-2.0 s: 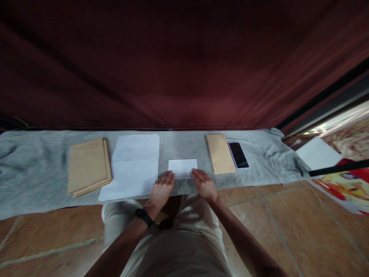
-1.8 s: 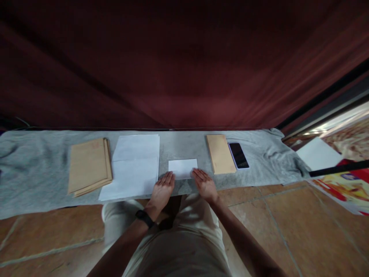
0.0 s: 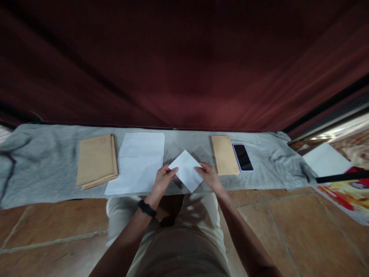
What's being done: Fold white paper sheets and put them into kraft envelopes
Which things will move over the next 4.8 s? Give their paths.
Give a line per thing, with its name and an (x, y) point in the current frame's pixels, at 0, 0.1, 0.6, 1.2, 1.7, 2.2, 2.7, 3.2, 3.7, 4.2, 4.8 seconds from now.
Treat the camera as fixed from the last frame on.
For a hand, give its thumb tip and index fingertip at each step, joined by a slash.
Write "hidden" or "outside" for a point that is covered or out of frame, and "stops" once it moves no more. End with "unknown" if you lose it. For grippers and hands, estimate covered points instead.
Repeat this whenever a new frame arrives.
folded white paper: (187, 170) (187, 166) (188, 165) (189, 167) (189, 167) (189, 167) (189, 167) (187, 168) (189, 168) (186, 169) (190, 163)
left hand: (180, 168)/(176, 170) (179, 167)/(174, 170) (179, 169)/(174, 170) (179, 173)/(176, 173) (193, 173)/(193, 164) (190, 170)/(187, 159) (180, 173)/(175, 162) (178, 170)/(176, 163) (181, 171)/(177, 165) (176, 168)/(175, 166) (182, 167)/(179, 168)
right hand: (196, 168)/(195, 167) (200, 164)/(199, 162) (200, 170)/(200, 164) (188, 172)/(190, 162) (196, 174)/(198, 162) (196, 173)/(198, 162) (196, 173)/(198, 162) (196, 173)/(198, 163) (194, 181)/(191, 169) (197, 170)/(193, 168) (188, 173)/(187, 163)

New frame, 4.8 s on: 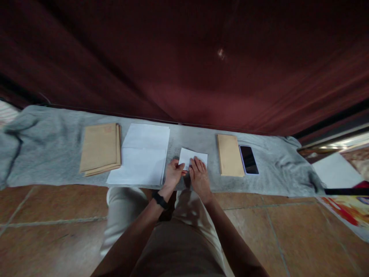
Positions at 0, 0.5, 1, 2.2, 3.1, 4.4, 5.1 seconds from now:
folded white paper: (193, 160) (189, 162) (189, 162) (190, 163) (192, 163) (193, 162) (197, 171)
left hand: (185, 164)/(182, 164) (178, 166)/(177, 160) (199, 174)/(197, 162) (196, 181)/(198, 167) (185, 176)/(180, 162) unknown
right hand: (190, 170)/(190, 160) (196, 170)/(198, 160) (196, 173)/(196, 160) (201, 161)/(199, 154) (205, 160)/(205, 160) (200, 171)/(199, 170) (210, 165)/(202, 166)

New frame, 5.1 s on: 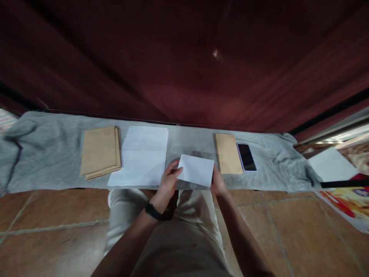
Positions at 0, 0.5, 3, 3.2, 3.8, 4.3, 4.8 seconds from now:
kraft envelope: (99, 150) (99, 150) hidden (133, 154) (145, 156) (139, 155) (144, 156)
right hand: (209, 163)/(201, 165) (208, 163)/(207, 159) (198, 169)/(198, 159) stops

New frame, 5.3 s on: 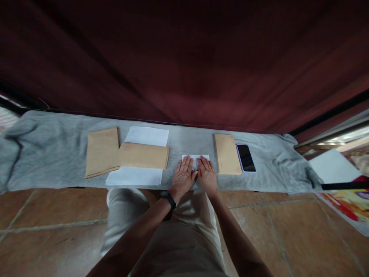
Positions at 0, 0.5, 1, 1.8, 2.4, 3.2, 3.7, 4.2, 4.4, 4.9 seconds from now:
kraft envelope: (142, 155) (142, 155) (142, 155) (142, 155) (142, 155) (142, 155) (142, 155) (143, 155) (144, 154) (155, 161)
left hand: (195, 172)/(193, 161) (190, 173)/(193, 162) (192, 175)/(192, 163) (191, 180)/(191, 167) (186, 181)/(187, 169) (184, 172)/(186, 163) (182, 173)/(185, 166) (167, 165)/(167, 161) (166, 166)/(168, 164) (177, 180)/(180, 178)
right hand: (199, 169)/(197, 159) (192, 169)/(190, 160) (197, 170)/(198, 159) (198, 171)/(203, 160) (198, 170)/(204, 160) (198, 170)/(203, 160) (195, 171)/(197, 161) (196, 171)/(196, 161) (196, 171)/(197, 161) (174, 165)/(170, 164)

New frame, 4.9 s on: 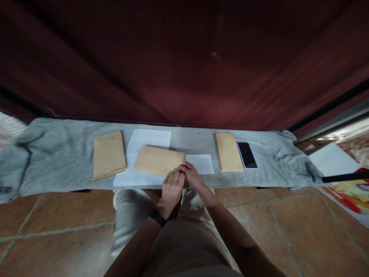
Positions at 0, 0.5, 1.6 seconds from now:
kraft envelope: (160, 161) (162, 177) (169, 183)
left hand: (181, 179)/(184, 177) (178, 189)/(177, 166) (176, 193)/(182, 172)
right hand: (178, 164)/(174, 163) (185, 175)/(180, 174) (195, 181)/(190, 179)

